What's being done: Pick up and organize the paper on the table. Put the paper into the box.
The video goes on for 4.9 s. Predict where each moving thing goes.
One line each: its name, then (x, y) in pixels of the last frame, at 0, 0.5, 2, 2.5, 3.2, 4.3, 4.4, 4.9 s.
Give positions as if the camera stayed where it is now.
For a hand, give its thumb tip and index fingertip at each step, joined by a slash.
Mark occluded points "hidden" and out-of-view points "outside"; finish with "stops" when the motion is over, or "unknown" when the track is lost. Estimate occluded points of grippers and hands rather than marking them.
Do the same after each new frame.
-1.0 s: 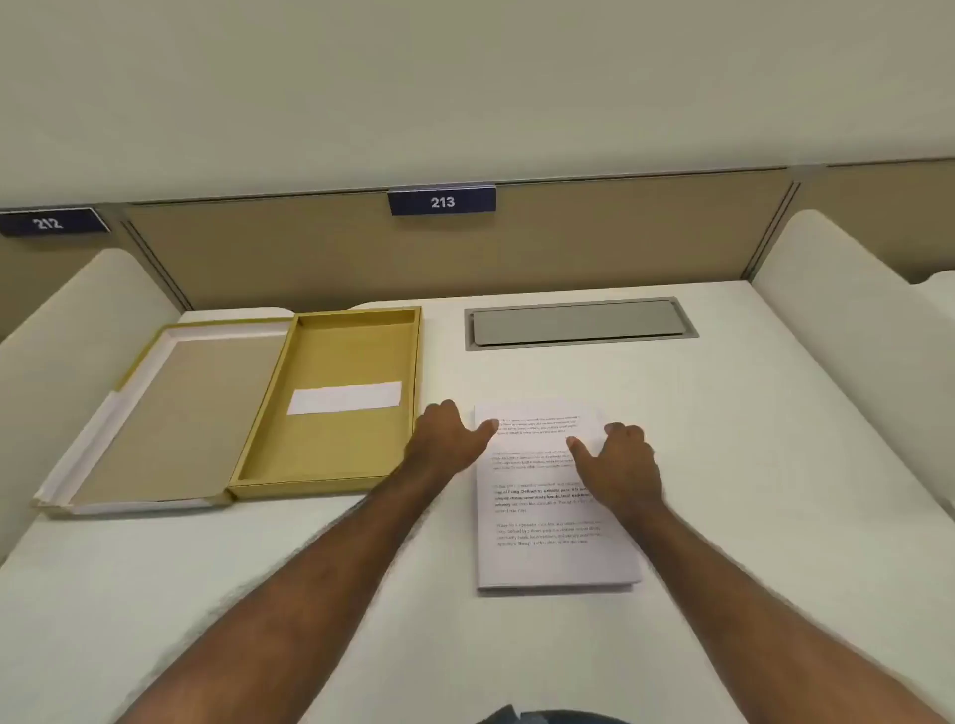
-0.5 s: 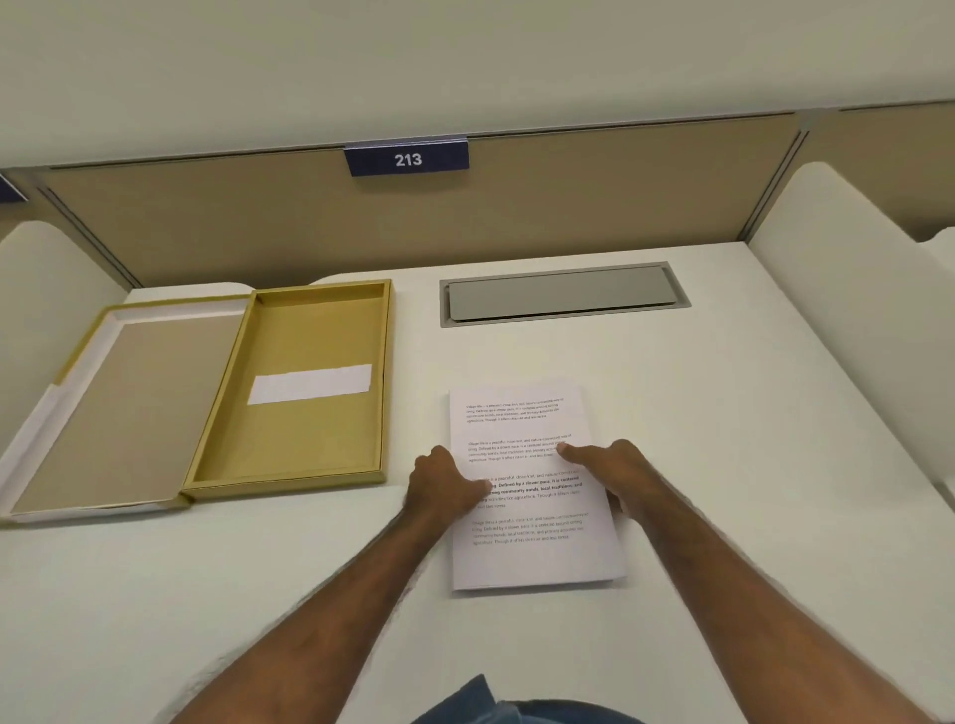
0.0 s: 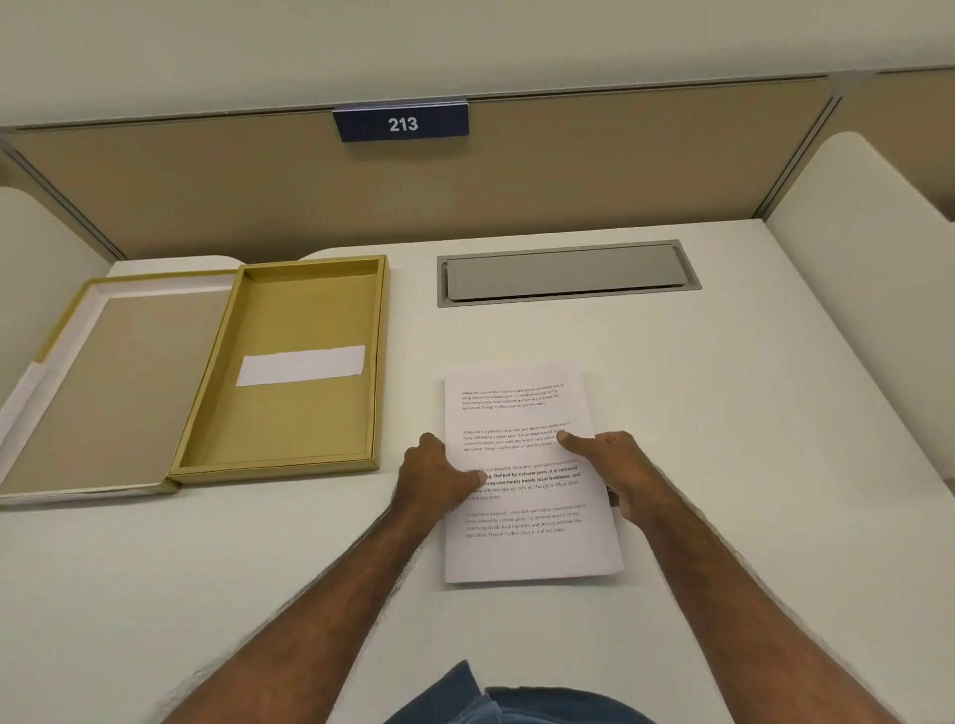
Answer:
stack of printed white paper: (525, 473) (521, 453) (526, 420) (534, 421) (377, 420) (263, 362) (257, 363) (253, 362)
left hand: (486, 476)/(439, 456) (469, 422)/(445, 423) (461, 434)/(438, 386) (463, 474)/(465, 437) (316, 486)/(326, 460) (230, 399)/(232, 404) (232, 406)/(224, 404) (243, 454)/(221, 378)
right hand: (556, 437)/(566, 453) (561, 443)/(554, 420) (587, 432)/(598, 381) (593, 470)/(576, 441) (455, 476)/(446, 462) (336, 384)/(360, 390) (326, 389)/(351, 394) (319, 446)/(327, 379)

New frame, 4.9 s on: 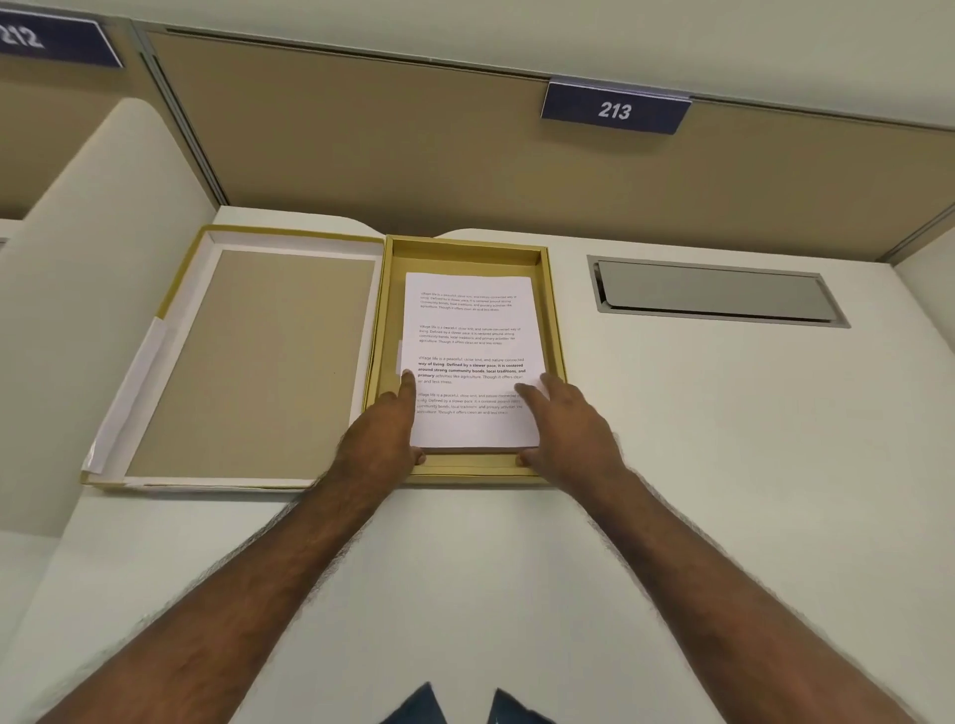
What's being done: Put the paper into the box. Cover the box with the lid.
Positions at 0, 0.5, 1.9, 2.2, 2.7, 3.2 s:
stack of printed white paper: (473, 358) (474, 361) (461, 377) (461, 377) hidden hidden
yellow box lid: (249, 357) (249, 357) (225, 278) (417, 277) (465, 332) (467, 346)
left hand: (423, 455)/(403, 367) (418, 449)/(404, 379) (271, 408)/(237, 389) (363, 416)/(344, 367) (415, 445)/(374, 392) (348, 425)/(354, 417)
right hand: (517, 456)/(524, 382) (504, 450)/(517, 385) (329, 353)/(333, 335) (490, 251)/(453, 262) (562, 345)/(548, 345) (563, 377)/(571, 382)

